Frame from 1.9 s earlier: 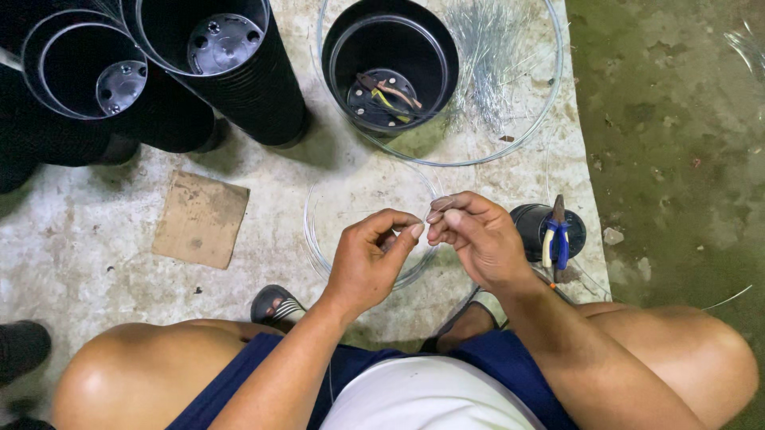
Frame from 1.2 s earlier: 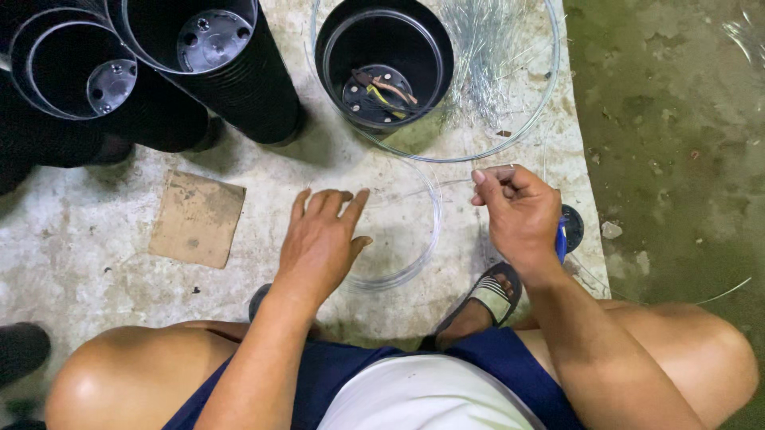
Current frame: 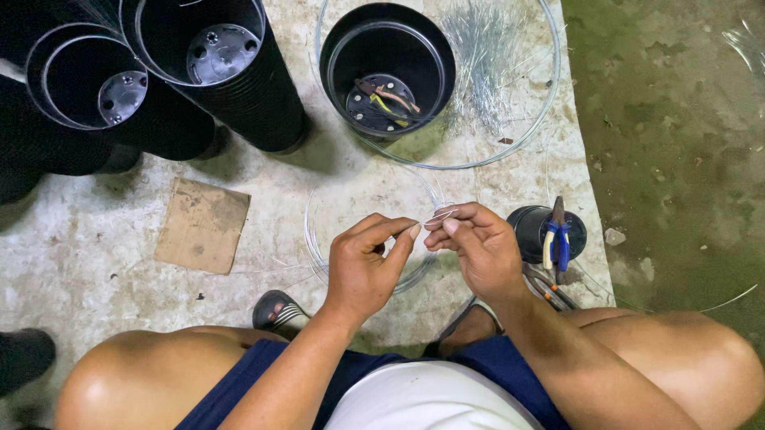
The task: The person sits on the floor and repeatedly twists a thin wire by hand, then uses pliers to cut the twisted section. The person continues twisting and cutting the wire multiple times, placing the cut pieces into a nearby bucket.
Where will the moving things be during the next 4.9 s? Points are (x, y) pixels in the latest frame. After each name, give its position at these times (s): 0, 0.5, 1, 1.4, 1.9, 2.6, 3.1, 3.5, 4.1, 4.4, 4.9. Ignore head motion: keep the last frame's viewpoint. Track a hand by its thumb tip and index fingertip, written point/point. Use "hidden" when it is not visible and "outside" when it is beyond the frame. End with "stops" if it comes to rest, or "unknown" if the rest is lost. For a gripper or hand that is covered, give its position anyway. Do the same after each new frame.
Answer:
thin silver wire strands: (426, 222) (425, 229) (429, 232) (428, 235) (427, 235) (424, 239) (426, 238) (428, 237) (424, 239) (418, 241) (425, 248)
left hand: (412, 233)/(413, 225) (416, 241)/(418, 235) (418, 245)/(422, 237) (416, 246)/(420, 237) (415, 247)/(422, 239) (412, 250)/(418, 242) (419, 247)/(423, 243) (419, 248)/(425, 242) (414, 244)/(418, 242) (413, 244)/(413, 239) (418, 256)/(421, 248)
right hand: (451, 224)/(442, 218) (449, 229)/(443, 222) (450, 231)/(446, 227) (445, 237)/(439, 232) (441, 239)/(433, 235) (437, 243)/(432, 238) (441, 242)/(436, 235) (443, 240)/(438, 235) (436, 246)/(436, 237) (425, 253)/(425, 244) (439, 254)/(433, 243)

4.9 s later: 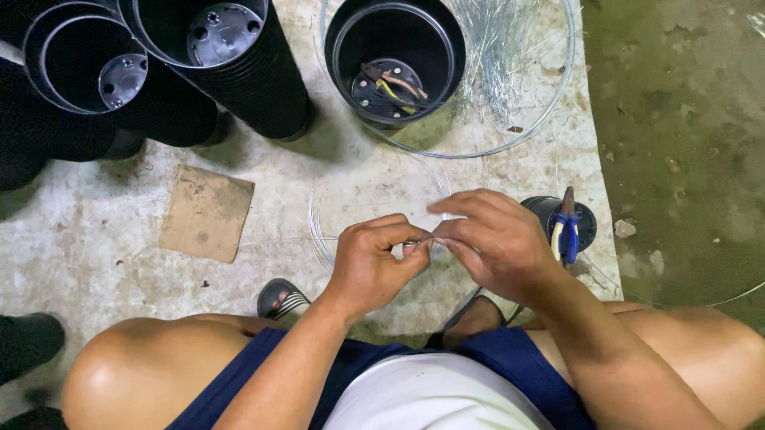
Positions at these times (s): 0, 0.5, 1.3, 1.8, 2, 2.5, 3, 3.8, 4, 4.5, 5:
thin silver wire strands: (432, 238) (447, 253) (431, 226) (428, 227) (428, 228) (442, 251) (437, 237) (430, 229) (432, 229) (434, 239) (442, 249)
left hand: (424, 247)/(427, 238) (437, 264)/(442, 255) (420, 232)/(424, 226) (419, 230)/(422, 221) (422, 234)/(423, 226) (436, 261)/(440, 256) (426, 249)/(431, 242) (422, 240)/(424, 228) (424, 237)/(423, 227) (426, 252)/(428, 243) (433, 259)/(431, 249)

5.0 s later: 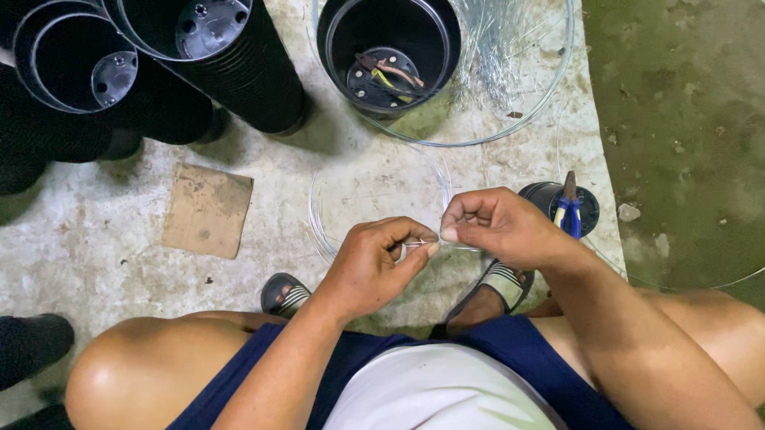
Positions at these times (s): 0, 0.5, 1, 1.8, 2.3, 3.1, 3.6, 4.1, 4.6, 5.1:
left hand: (430, 253)/(428, 243) (431, 254)/(433, 249) (426, 247)/(431, 231) (429, 269)/(439, 247) (425, 273)/(441, 248) (427, 254)/(432, 244) (429, 255)/(431, 247) (432, 264)/(439, 251) (437, 270)/(442, 257) (434, 275)/(444, 259)
right hand: (449, 237)/(446, 238) (451, 237)/(446, 243) (447, 236)/(438, 238) (455, 260)/(459, 239) (455, 261)/(452, 245) (452, 260)/(453, 237) (454, 257)/(453, 243) (455, 250)/(453, 251) (456, 256)/(458, 263) (457, 260)/(455, 265)

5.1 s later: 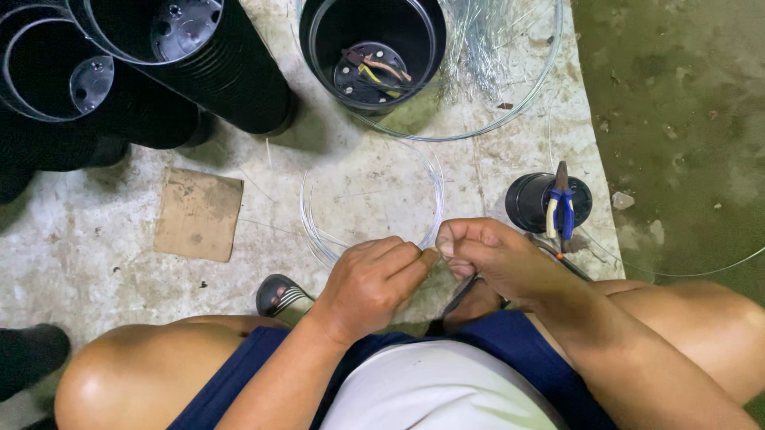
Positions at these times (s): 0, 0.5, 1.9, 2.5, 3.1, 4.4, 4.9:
thin silver wire strands: (435, 248) (435, 248) (388, 185) (441, 167) (425, 151) (410, 159) (405, 168)
blue and cream handled pliers: (561, 201) (561, 201) (561, 201) (561, 201) (556, 195) (410, 242) (411, 244)
left hand: (424, 275)/(433, 258) (425, 272)/(435, 253) (419, 232)/(412, 215) (429, 232)/(426, 226) (412, 229)/(413, 219) (370, 222)/(369, 218) (371, 224)/(370, 220)
right hand: (448, 258)/(446, 263) (451, 257)/(447, 262) (445, 219)/(447, 219) (431, 227)/(429, 224) (535, 206)/(585, 191) (419, 255)/(420, 238) (423, 256)/(428, 246)

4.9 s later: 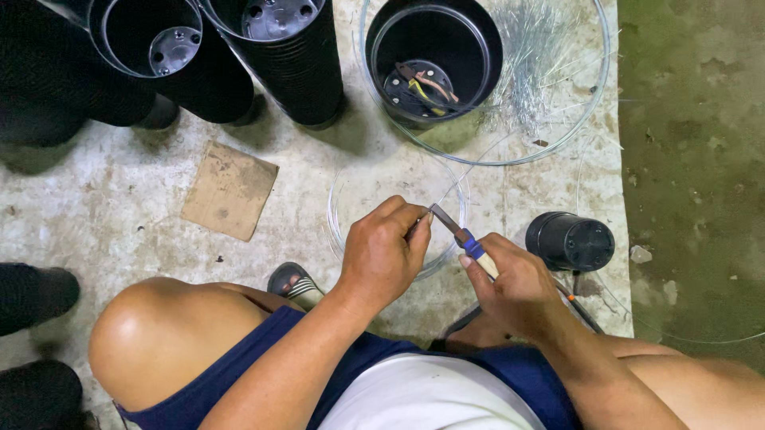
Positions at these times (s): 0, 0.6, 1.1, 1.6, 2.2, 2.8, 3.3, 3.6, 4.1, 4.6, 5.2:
left hand: (428, 222)/(426, 218) (430, 218)/(430, 217) (431, 216)/(433, 225) (428, 221)/(439, 230) (438, 220)/(439, 216) (433, 222)/(425, 196) (428, 224)/(425, 201) (427, 221)/(424, 199) (426, 223)/(425, 212) (429, 219)/(426, 216) (430, 220)/(432, 220)
right hand: (465, 261)/(471, 253) (459, 263)/(454, 246) (459, 264)/(459, 244) (457, 264)/(459, 248) (463, 258)/(465, 244) (460, 263)/(458, 249) (458, 267)/(456, 247) (460, 263)/(461, 245) (460, 262)/(462, 250) (456, 269)/(447, 251) (458, 266)/(458, 246)

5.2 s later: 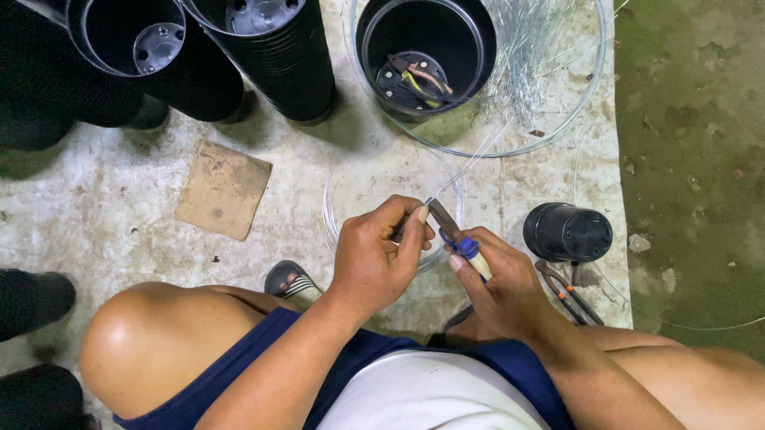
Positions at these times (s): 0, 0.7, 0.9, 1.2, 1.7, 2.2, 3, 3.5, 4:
thin silver wire strands: (464, 168) (466, 168) (469, 171) (467, 172) (464, 175) (471, 171) (478, 179) stops
left hand: (424, 216)/(426, 216) (424, 212)/(434, 217) (423, 213)/(434, 221) (423, 212)/(435, 222) (421, 209)/(435, 222) (425, 217)/(439, 225) (422, 219)/(440, 228) (426, 218)/(443, 231) (423, 222)/(438, 236)

